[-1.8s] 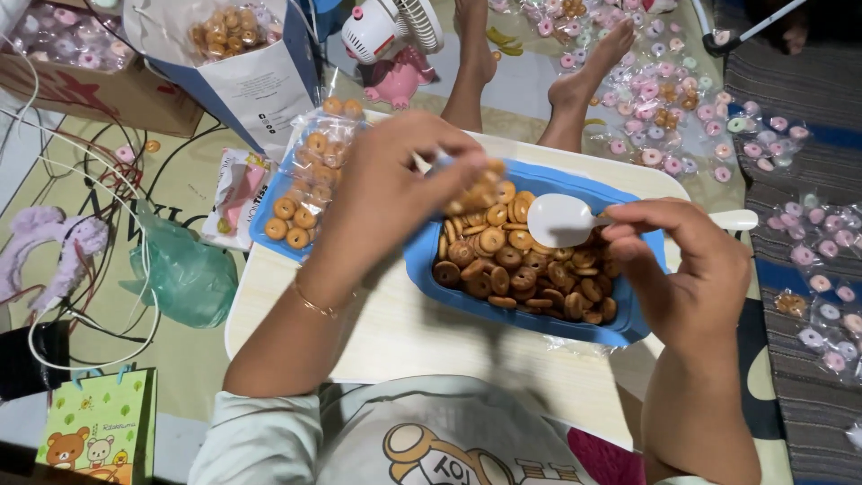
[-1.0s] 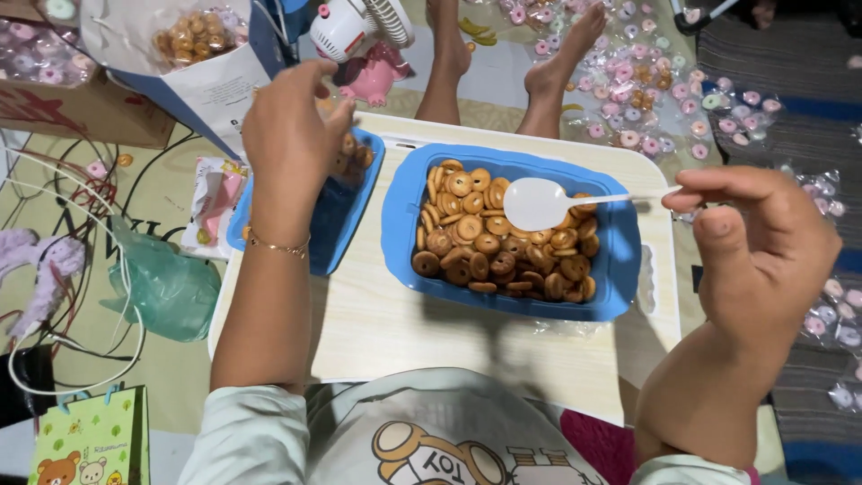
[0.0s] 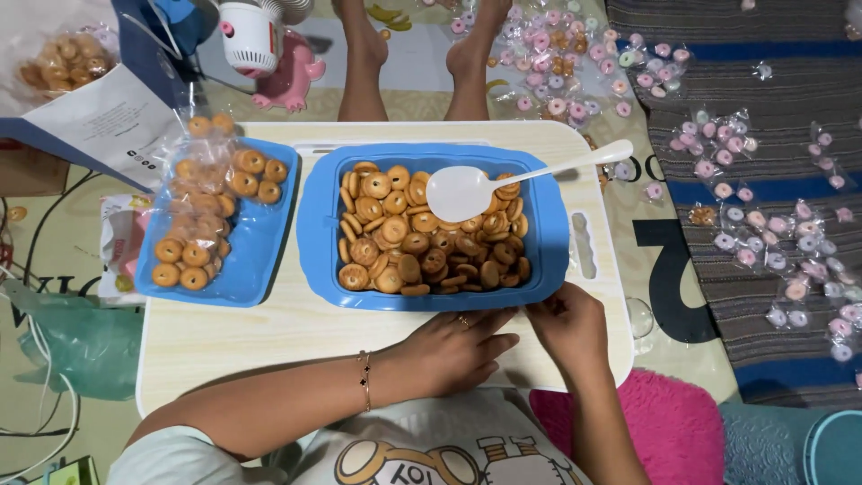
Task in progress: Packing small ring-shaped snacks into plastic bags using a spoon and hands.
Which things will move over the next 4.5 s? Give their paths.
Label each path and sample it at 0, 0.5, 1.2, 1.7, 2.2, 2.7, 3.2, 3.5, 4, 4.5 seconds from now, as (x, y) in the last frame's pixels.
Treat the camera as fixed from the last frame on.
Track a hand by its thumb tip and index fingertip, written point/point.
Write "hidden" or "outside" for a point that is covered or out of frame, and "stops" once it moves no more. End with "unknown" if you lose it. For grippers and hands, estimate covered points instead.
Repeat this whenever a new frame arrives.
white plastic spoon: (516, 178) (516, 178) (516, 178) (516, 178) (484, 208) (393, 254) (393, 254) (406, 247) (422, 236) (519, 219)
small clear plastic bag: (545, 304) (606, 276) (476, 256) (429, 257) (377, 164) (352, 168) (339, 128) (335, 141) (346, 156) (341, 134)
left hand: (487, 366)/(511, 335) (488, 367)/(508, 338) (445, 251)/(468, 208) (440, 254)/(433, 234) (359, 194)/(381, 189) (331, 175)/(346, 158) (321, 175)/(297, 133) (325, 181)/(305, 136) (328, 191)/(315, 158) (300, 164)/(317, 132)
right hand: (528, 304)/(538, 307) (642, 269)/(642, 268) (519, 258)/(527, 255) (459, 222)/(462, 182) (538, 183)/(556, 141) (543, 227)/(557, 170) (528, 252)/(522, 211) (481, 285)/(478, 283) (520, 259)/(519, 250) (587, 188)/(619, 148)

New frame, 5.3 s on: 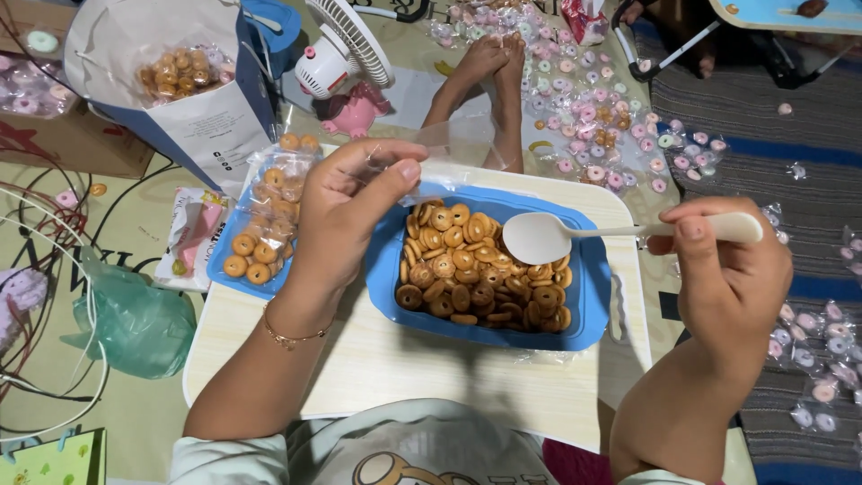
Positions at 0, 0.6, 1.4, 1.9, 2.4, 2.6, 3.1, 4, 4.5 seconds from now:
white plastic spoon: (613, 232) (620, 219) (579, 193) (577, 197) (579, 199) (579, 198) (573, 179) (585, 211) (575, 215)
left hand: (411, 175)/(422, 152) (409, 168)/(417, 147) (425, 178)/(437, 160) stops
right hand: (684, 216)/(675, 215) (714, 199)/(693, 206) (666, 170)/(650, 172) (673, 165)/(650, 168) (673, 153)/(649, 166) (671, 152)/(647, 165) (668, 178)/(649, 170) (681, 151)/(654, 169) (654, 157)/(633, 174)

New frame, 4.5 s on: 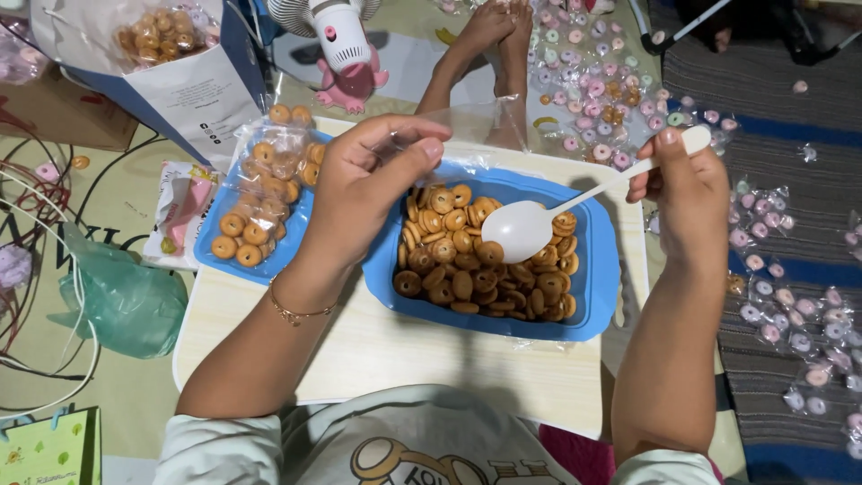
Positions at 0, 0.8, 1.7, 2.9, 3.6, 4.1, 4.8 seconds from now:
white plastic spoon: (586, 195) (670, 170) (690, 208) (563, 221) stops
small clear plastic bag: (471, 132) (506, 176) (468, 151) (555, 225) (697, 185) (738, 177) (599, 202)
brown ring snack: (490, 252) (540, 171) (446, 186) hidden (647, 202) (700, 195) (573, 230)
left hand: (434, 152)/(446, 133) (489, 205)/(493, 172) (434, 148)/(469, 139) (509, 233)/(549, 223) outside outside (559, 240)/(570, 187)
right hand: (672, 134)/(648, 152) outside/(832, 181) (840, 203)/(820, 195) (573, 246)/(571, 217) (701, 190)/(699, 193) (720, 192)/(719, 190) (595, 213)/(593, 207)

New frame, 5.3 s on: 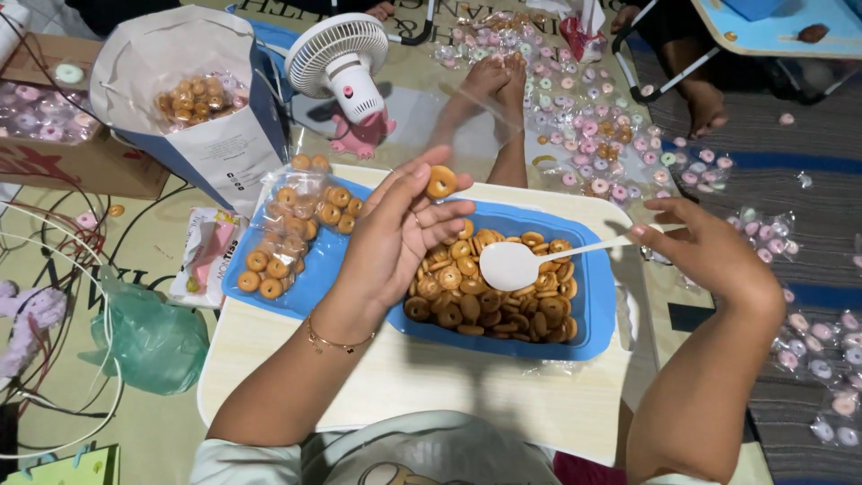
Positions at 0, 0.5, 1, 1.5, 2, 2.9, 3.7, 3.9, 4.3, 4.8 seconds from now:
white plastic spoon: (559, 255) (575, 211) (553, 213) (540, 218) (563, 213) (547, 226) (656, 200) (640, 207) (645, 204) (648, 193)
small clear plastic bag: (455, 145) (441, 131) (442, 134) (443, 136) (444, 137) (446, 140) (514, 218) (499, 211) (488, 202) (474, 190)
brown ring snack: (440, 182) (425, 169) (424, 171) (426, 172) (429, 176) (430, 177) (501, 240) (491, 233) (475, 230) (461, 218)
brown ring snack: hidden hidden hidden hidden hidden (462, 271) (546, 180) (484, 209) (469, 200) (447, 190)
left hand: (421, 175)/(443, 153) (408, 168)/(427, 142) (407, 166)/(427, 143) (408, 167)/(429, 145) (412, 172)/(435, 149) (415, 172)/(432, 149) (495, 243)/(509, 216) (495, 235)/(510, 224) (477, 216)/(494, 199) (458, 200)/(475, 184)
right hand: (636, 234)/(651, 205) (643, 201)/(651, 174) (631, 208)/(616, 196) (620, 209)/(607, 204) (645, 172)/(629, 179) (621, 170)/(606, 183) (841, 223)/(813, 217) (832, 252)/(792, 233) (831, 212)/(803, 209) (831, 209)/(798, 198)

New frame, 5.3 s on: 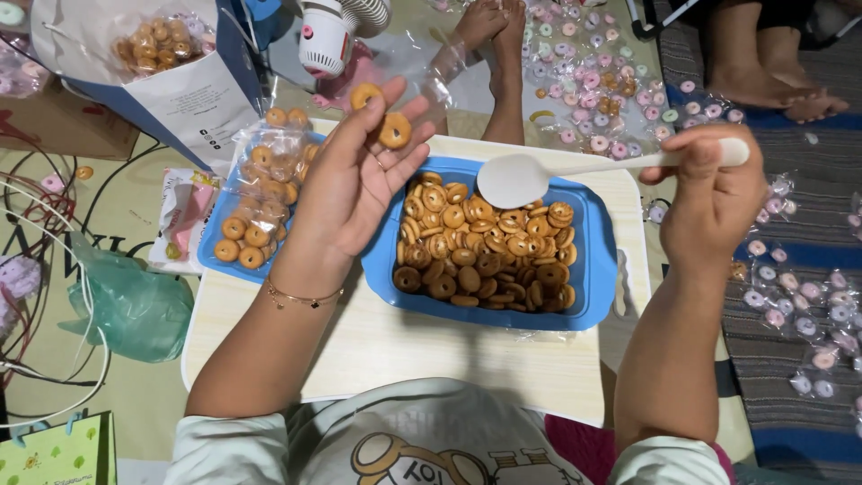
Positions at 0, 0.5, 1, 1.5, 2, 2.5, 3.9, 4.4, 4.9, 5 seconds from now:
white plastic spoon: (599, 167) (564, 174) (562, 176) (569, 183) (567, 193) (578, 182) (598, 191) (662, 167) (653, 165) (646, 165)
small clear plastic bag: (411, 94) (444, 106) (445, 105) (446, 108) (448, 105) (447, 107) (450, 114) (480, 155) stops
brown ring snack: (393, 131) (418, 147) (419, 148) (422, 150) (421, 149) (419, 151) (428, 159) (456, 184) stops
brown ring snack: (366, 98) (396, 115) (397, 115) (400, 116) (399, 115) (398, 118) (408, 126) (446, 153) stops
brown ring snack: hidden hidden hidden hidden hidden hidden (483, 237) (538, 166) (511, 168) (503, 176)
left hand: (370, 112)/(397, 87) (401, 127)/(427, 107) (402, 130)/(428, 108) (406, 133)/(430, 108) (406, 131)/(429, 109) (405, 131)/(428, 109) (417, 141)/(438, 120) (451, 168)/(473, 149) stops
right hand: (705, 147)/(683, 143) (650, 173)/(634, 166) (656, 172)/(638, 165) (663, 129)/(646, 139) (659, 128)/(641, 144) (674, 128)/(658, 140) (718, 117)/(690, 147) outside/(824, 160) (853, 166)/(799, 161) (839, 174)/(797, 159)

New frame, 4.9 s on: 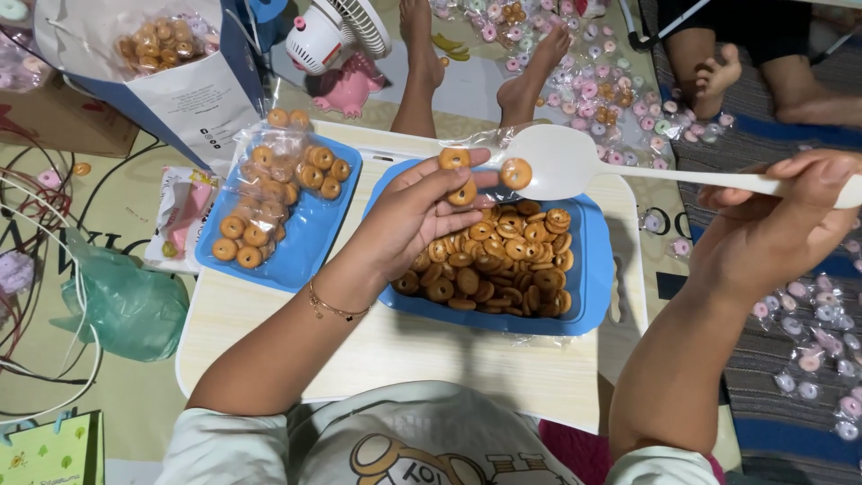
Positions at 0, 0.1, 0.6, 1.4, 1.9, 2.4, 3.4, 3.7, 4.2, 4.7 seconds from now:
white plastic spoon: (653, 174) (646, 173) (650, 168) (649, 254) (635, 248) (769, 304) (608, 187) (585, 189) (558, 189) (597, 194)
small clear plastic bag: (488, 164) (487, 164) (484, 162) (489, 150) (489, 148) (476, 138) (468, 131) stops
brown ring snack: (462, 191) (461, 191) (459, 186) (451, 180) (451, 177) (444, 172) stops
brown ring snack: (454, 159) (453, 158) (451, 155) (444, 148) (441, 145) (434, 138) (424, 130) stops
brown ring snack: (515, 174) (507, 181) (491, 178) (484, 173) (482, 171) (476, 164) stops
brown ring snack: hidden hidden hidden hidden hidden hidden hidden (485, 211) (484, 212) (501, 234)
left hand: (458, 174)/(481, 155) (458, 173)/(481, 154) (455, 169)/(479, 149) (447, 160)/(471, 142) (445, 156)/(470, 138) (440, 151)/(464, 132) (430, 142)/(455, 122) stops
right hand: (845, 178)/(794, 172) (832, 185)/(792, 171) (835, 213)/(801, 181) (769, 195)/(727, 192) (736, 191)/(697, 195) outside (695, 137)/(683, 160) (648, 160)/(649, 173) (622, 151)/(622, 164) (700, 133)/(682, 151)

